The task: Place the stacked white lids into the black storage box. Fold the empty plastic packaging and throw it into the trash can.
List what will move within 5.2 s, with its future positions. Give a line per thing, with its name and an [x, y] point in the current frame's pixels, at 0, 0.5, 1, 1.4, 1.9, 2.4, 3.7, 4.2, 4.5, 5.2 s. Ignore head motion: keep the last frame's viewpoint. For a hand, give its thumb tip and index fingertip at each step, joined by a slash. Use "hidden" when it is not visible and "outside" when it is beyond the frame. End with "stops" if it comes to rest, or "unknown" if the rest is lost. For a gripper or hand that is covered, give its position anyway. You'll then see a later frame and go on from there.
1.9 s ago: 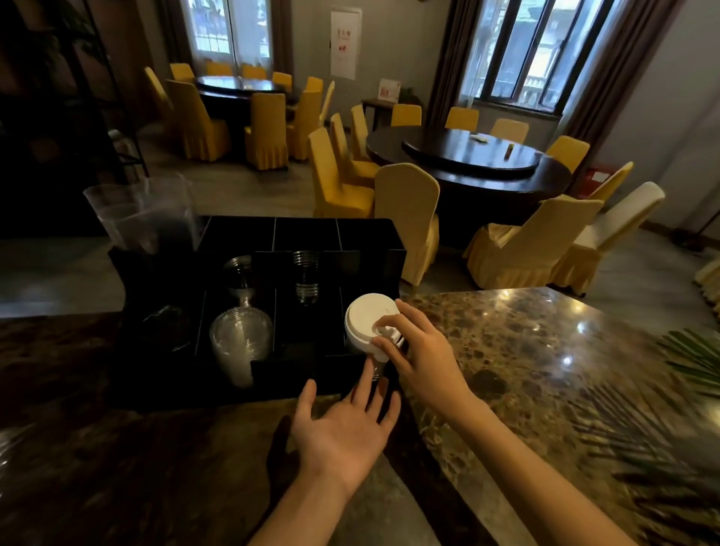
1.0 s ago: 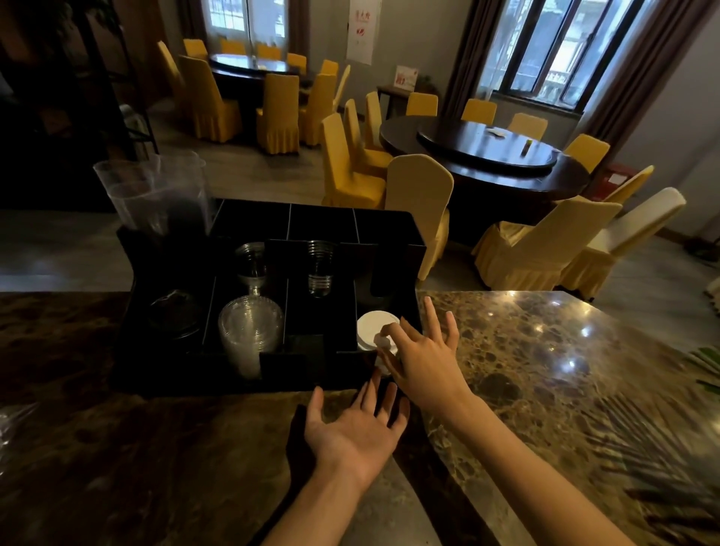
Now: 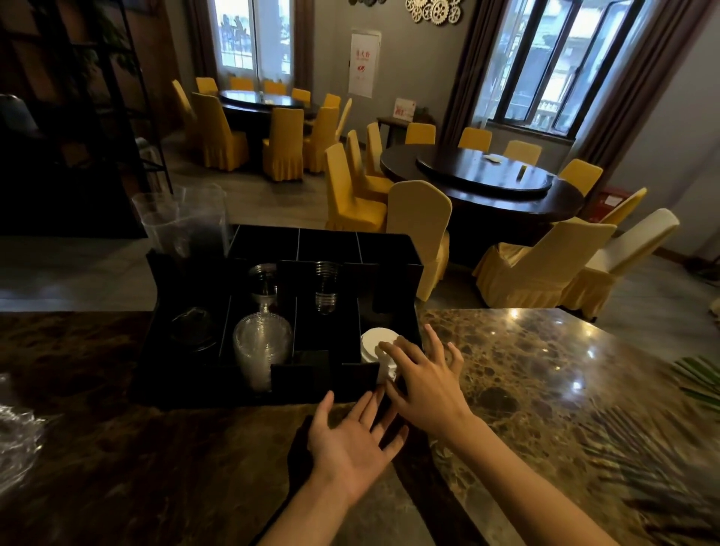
empty clear plastic bag: [17, 441] [17, 441] [17, 441] [17, 441] [42, 444] [50, 441] [78, 434] [109, 450] [98, 458] [98, 507]
left hand: [340, 389]/[378, 390] [292, 384]/[328, 366] outside/[24, 332] outside outside outside outside outside outside outside
right hand: [384, 382]/[384, 349] [385, 359]/[390, 311] [185, 376]/[196, 307] outside outside outside [22, 493]/[29, 496] outside/[72, 536] [85, 458]/[111, 418] [37, 410]/[39, 392]

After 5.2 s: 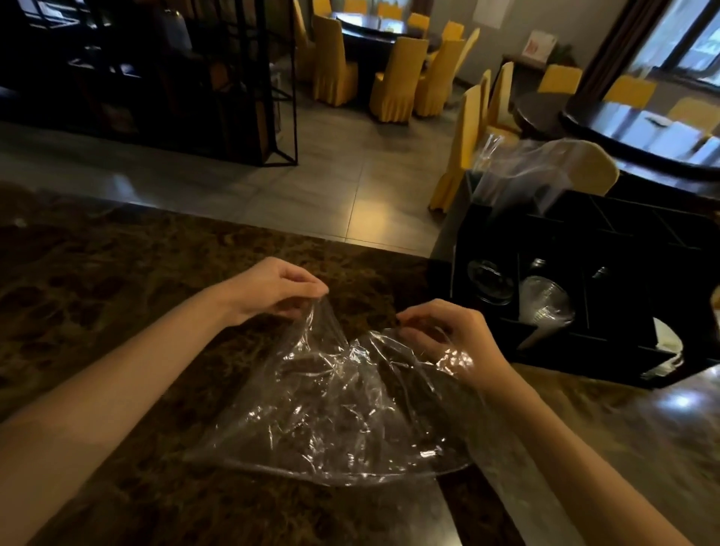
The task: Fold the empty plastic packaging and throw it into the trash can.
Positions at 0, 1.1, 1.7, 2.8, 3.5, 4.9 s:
empty clear plastic bag: [343, 405] [299, 377] [272, 368] [292, 408] [298, 404] [292, 415]
left hand: [325, 290]/[329, 291] [155, 290]/[164, 285] [94, 365]/[90, 362] [240, 390]/[242, 360] [251, 381]/[239, 341] [228, 349]/[195, 335]
right hand: [405, 331]/[399, 316] [445, 274]/[445, 250] [257, 490]/[251, 531] [337, 394]/[348, 351] [349, 375]/[358, 336] [354, 354]/[385, 331]

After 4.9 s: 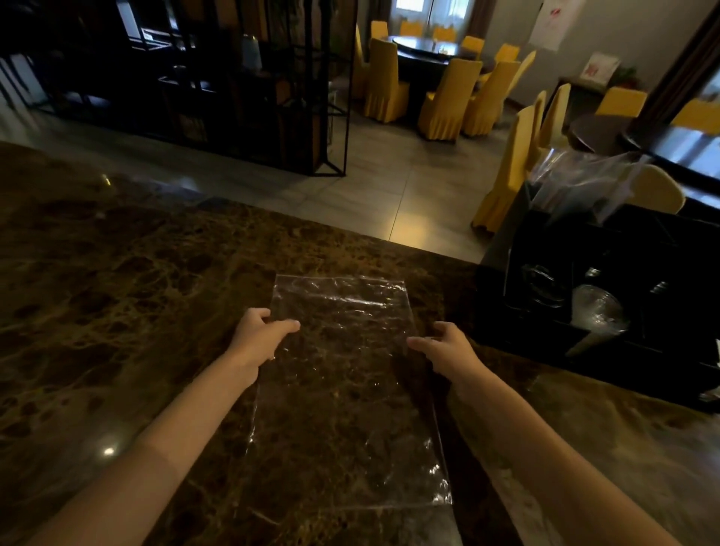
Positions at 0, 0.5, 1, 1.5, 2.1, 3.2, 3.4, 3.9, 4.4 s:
empty clear plastic bag: [347, 388] [345, 371] [351, 368] [352, 378] [348, 378] [346, 375] [356, 376] [359, 380] [334, 389]
left hand: [298, 322]/[270, 309] [279, 319]/[280, 308] [267, 331]/[271, 322] [272, 357]/[283, 345] [265, 357]/[280, 350] [333, 348]/[329, 315] [331, 346]/[324, 314] [375, 354]/[373, 316] [354, 342]/[350, 336]
right hand: [407, 340]/[435, 325] [414, 329]/[412, 327] [432, 344]/[428, 329] [433, 355]/[415, 332] [429, 360]/[412, 334] [359, 355]/[370, 323] [386, 354]/[403, 322] [397, 352]/[408, 321] [434, 343]/[436, 326]

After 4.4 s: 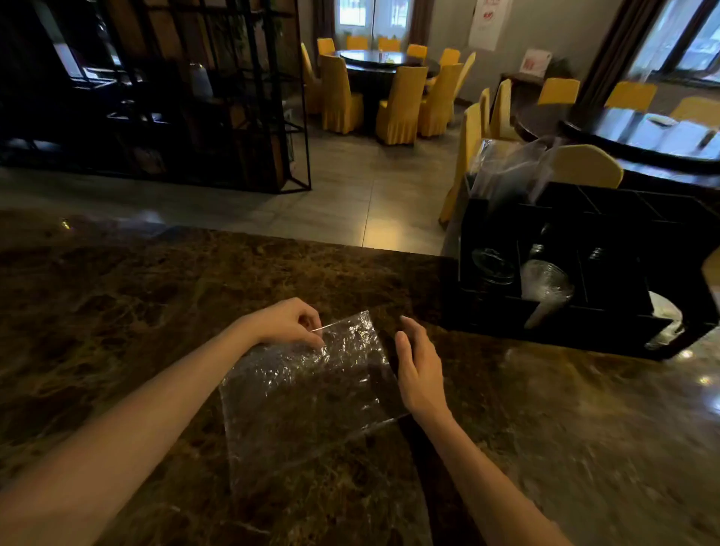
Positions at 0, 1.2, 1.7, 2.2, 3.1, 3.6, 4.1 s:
empty clear plastic bag: [312, 394] [319, 382] [336, 399] [347, 357] [345, 327] [348, 307] [341, 397]
left hand: [326, 346]/[322, 341] [268, 387]/[254, 316] [277, 399]/[284, 358] [293, 361]/[292, 301] [279, 324]/[284, 275] [275, 306]/[279, 288] [291, 452]/[291, 438]
right hand: [400, 334]/[402, 319] [381, 367]/[373, 341] [391, 390]/[385, 359] [392, 367]/[397, 316] [406, 327]/[400, 315] [416, 321]/[416, 308] [403, 429]/[391, 407]

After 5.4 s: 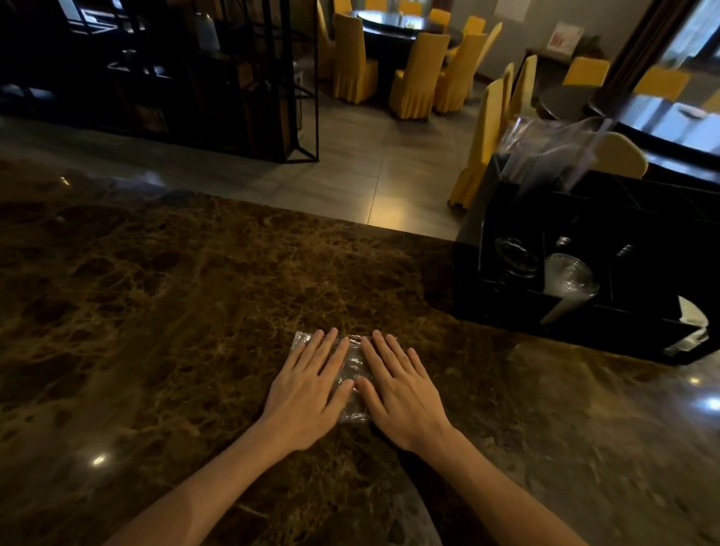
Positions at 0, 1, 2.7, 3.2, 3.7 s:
empty clear plastic bag: [352, 377] [369, 406] outside outside outside
left hand: [351, 378]/[344, 337] [352, 392]/[323, 368] outside outside outside
right hand: [360, 377]/[365, 337] [384, 419]/[427, 408] outside outside outside

